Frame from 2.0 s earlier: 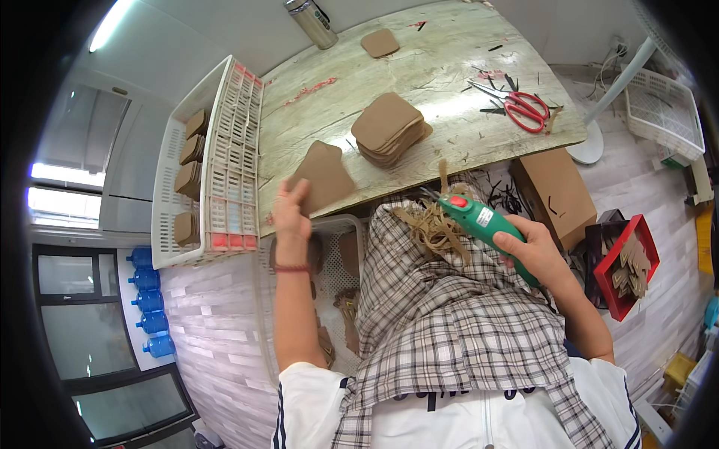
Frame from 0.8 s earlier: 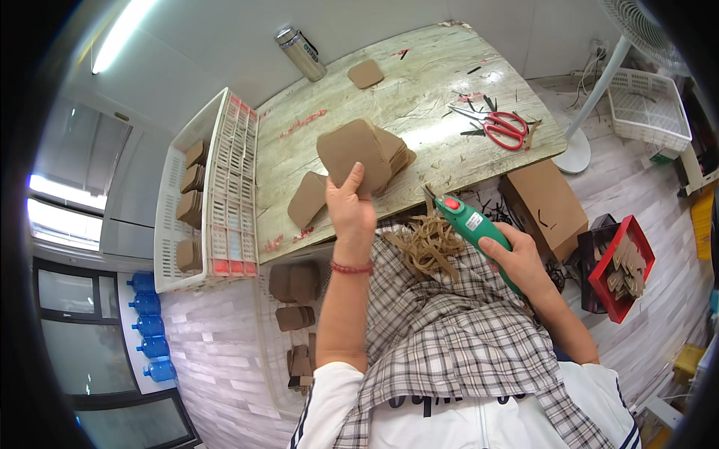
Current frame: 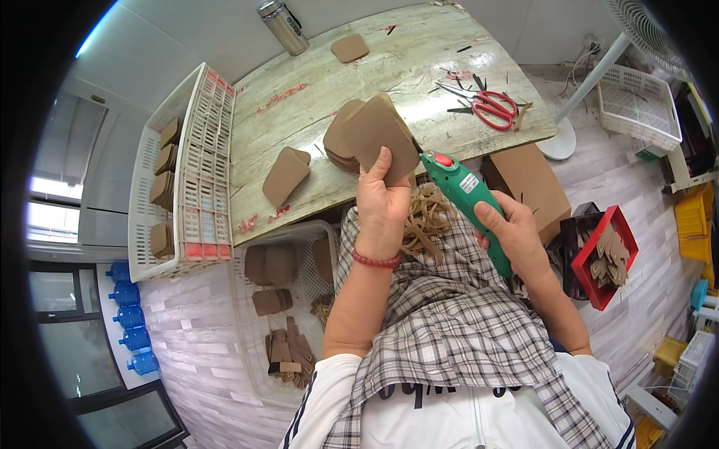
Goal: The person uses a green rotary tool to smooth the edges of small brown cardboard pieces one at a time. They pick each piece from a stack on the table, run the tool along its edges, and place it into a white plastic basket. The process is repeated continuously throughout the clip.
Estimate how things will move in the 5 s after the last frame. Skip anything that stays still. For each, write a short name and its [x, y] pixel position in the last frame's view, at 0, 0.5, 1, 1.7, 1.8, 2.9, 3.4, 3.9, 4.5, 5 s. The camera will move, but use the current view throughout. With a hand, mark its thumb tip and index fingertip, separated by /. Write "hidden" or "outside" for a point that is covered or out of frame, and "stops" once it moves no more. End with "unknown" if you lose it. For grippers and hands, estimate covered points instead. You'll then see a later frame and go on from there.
green electric cutting tool: [470, 193] [477, 180] [494, 199] [482, 208] [484, 212] [475, 232] [445, 220] [470, 209] [471, 214] [464, 195]
brown cardboard piece: [380, 139] [405, 155] [404, 175] [419, 205] [413, 205] [402, 229] [397, 240] [291, 167] [286, 177] [286, 177]
brown cardboard piece: [342, 131] [342, 131] [342, 131] [342, 131] [342, 131] [342, 131] [342, 131] [342, 131] [350, 119] [356, 132]
left hand: [383, 149]/[372, 135] [412, 169]/[397, 150] [401, 188]/[398, 165] [410, 215]/[414, 191] [401, 211]/[400, 195] [398, 222]/[398, 206] [395, 230]/[398, 192] [295, 159]/[272, 145] [351, 138]/[330, 134] [359, 144]/[352, 132]
right hand: [479, 203]/[473, 210] [485, 192]/[478, 197] [509, 214]/[498, 213] [493, 224]/[487, 218] [497, 228]/[490, 223] [487, 246]/[483, 236] [456, 233]/[451, 229] [479, 224]/[476, 220] [478, 228]/[475, 222] [470, 212]/[466, 206]

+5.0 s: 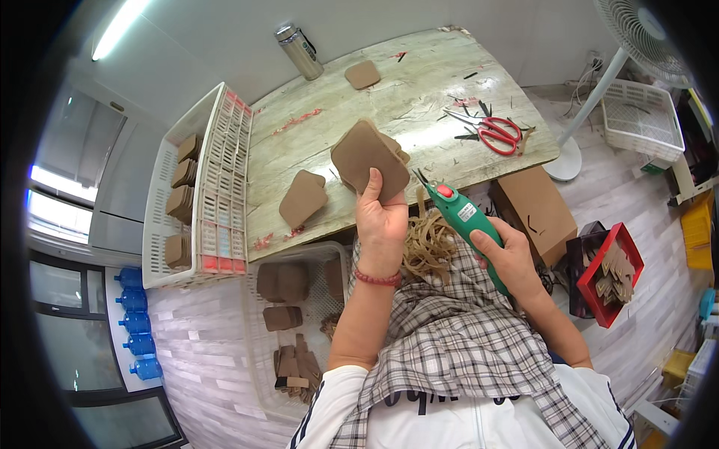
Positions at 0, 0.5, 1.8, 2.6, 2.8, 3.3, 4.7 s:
green electric cutting tool: [469, 219] [471, 214] [477, 207] [500, 236] [494, 240] [492, 245] [458, 231]
brown cardboard piece: [370, 161] [393, 168] [417, 183] [416, 214] [423, 226] [417, 244] [385, 238]
left hand: [372, 170]/[365, 158] [399, 178]/[390, 164] [422, 193]/[417, 177] [410, 222]/[412, 202] [417, 236]/[419, 216] [407, 244]/[409, 229] [375, 224]/[375, 206]
right hand: [473, 235]/[470, 229] [477, 230]/[473, 226] [481, 224]/[480, 216] [509, 254]/[505, 243] [502, 258]/[499, 245] [502, 257]/[495, 254] [469, 245]/[464, 244]

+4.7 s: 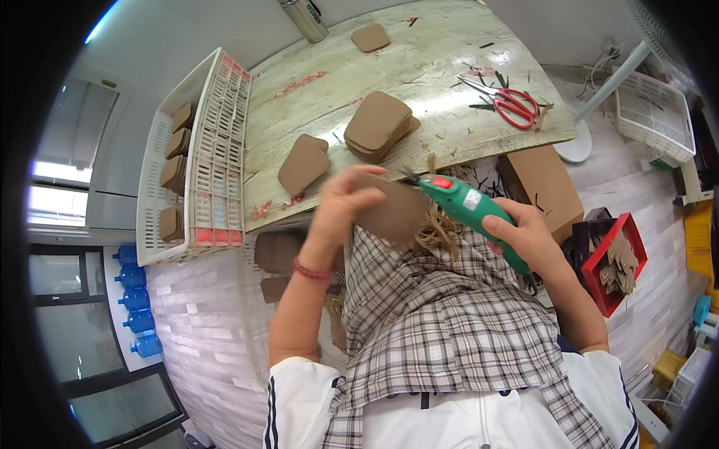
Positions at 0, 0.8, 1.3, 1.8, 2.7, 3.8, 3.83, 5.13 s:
green electric cutting tool: [472, 205] [489, 211] [490, 196] [493, 195] [513, 181] [498, 216] [499, 217] [484, 226]
brown cardboard piece: [391, 210] [301, 167] stops
brown cardboard piece: [376, 120] [377, 118] [378, 126] [397, 123] [433, 159] [429, 211] [426, 211] [420, 227]
left hand: [380, 194]/[380, 175] [371, 134]/[348, 117] [379, 138]/[361, 119] [393, 132]/[378, 118] [434, 168]/[424, 147] [418, 213]/[417, 196] [414, 212]/[414, 195] [413, 220]/[410, 157]
right hand: [484, 221]/[477, 219] [499, 226]/[494, 223] [496, 213]/[492, 207] [500, 214]/[494, 207] [523, 199]/[513, 199] [508, 232]/[503, 227] [509, 232]/[503, 228] [494, 241]/[488, 230]

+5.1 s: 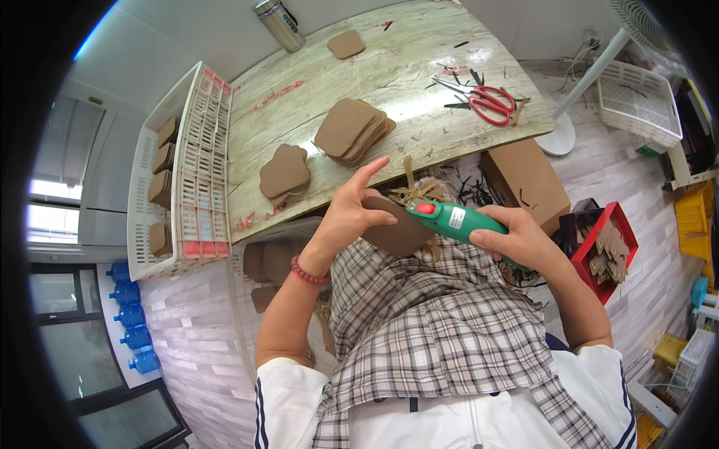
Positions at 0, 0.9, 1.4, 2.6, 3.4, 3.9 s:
green electric cutting tool: [463, 223] [461, 204] [460, 204] [458, 203] [481, 191] [477, 194]
brown cardboard piece: [397, 227] [363, 165] [367, 160] [378, 168] [281, 173] [281, 173]
left hand: [392, 221]/[387, 159] [357, 178]/[358, 165] [373, 168]/[366, 156] [394, 178]/[381, 158] [298, 142]/[283, 128] [346, 134]/[323, 126]
right hand: [472, 238]/[468, 227] [467, 222]/[466, 213] [465, 222]/[466, 211] [462, 225]/[467, 205] [486, 208]/[485, 201] [480, 212]/[479, 203]

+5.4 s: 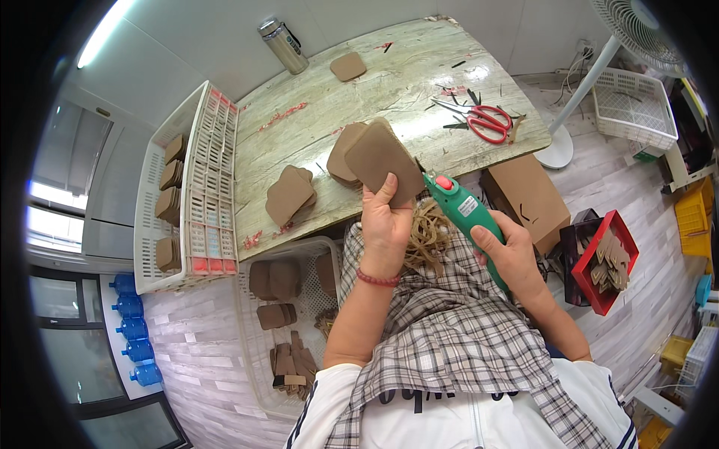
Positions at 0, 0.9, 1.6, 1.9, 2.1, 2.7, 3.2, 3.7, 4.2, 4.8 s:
green electric cutting tool: [467, 212] [496, 213] [476, 228] [479, 233] [475, 236] [470, 245] [448, 241] [469, 220] [469, 224] [458, 207]
brown cardboard piece: [383, 163] [410, 192] [420, 226] [397, 226] [383, 227] [392, 241] [405, 258] [287, 194] stops
left hand: [392, 176]/[378, 157] [407, 204]/[403, 177] [409, 235]/[413, 210] [387, 230]/[382, 213] [376, 223]/[369, 212] [388, 233]/[384, 221] [403, 250]/[408, 217] [289, 183]/[268, 171] [355, 160]/[335, 150] [362, 162]/[346, 148]
right hand: [474, 230]/[470, 221] [506, 227]/[498, 225] [486, 246]/[484, 236] [489, 248]/[484, 244] [486, 249]/[481, 247] [481, 259]/[477, 251] [459, 252]/[455, 247] [478, 231]/[474, 231] [476, 238]/[474, 236] [466, 226]/[463, 220]

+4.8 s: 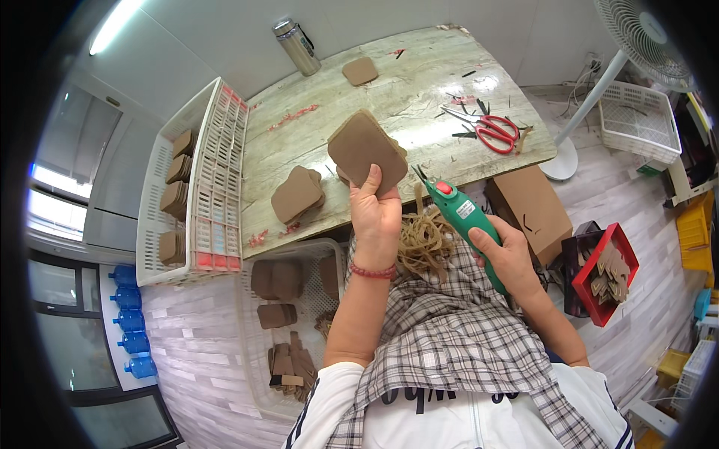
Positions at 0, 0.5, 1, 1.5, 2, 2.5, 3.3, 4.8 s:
green electric cutting tool: [465, 214] [469, 211] [481, 195] [495, 225] [483, 233] [481, 245] [466, 250] [475, 225]
brown cardboard piece: [366, 153] [387, 160] [418, 180] [411, 201] [423, 231] [389, 235] [408, 255] [296, 193]
left hand: [373, 166]/[358, 151] [394, 173]/[381, 157] [424, 195]/[413, 179] [401, 213]/[401, 188] [410, 240]/[415, 218] [379, 227]/[374, 215] [404, 244]/[403, 232] [367, 163]/[353, 156]
right hand: [472, 233]/[469, 227] [476, 226]/[470, 225] [489, 209]/[484, 213] [504, 239]/[499, 234] [491, 248]/[487, 242] [492, 259]/[486, 256] [476, 263]/[472, 257] [481, 239]/[477, 236]

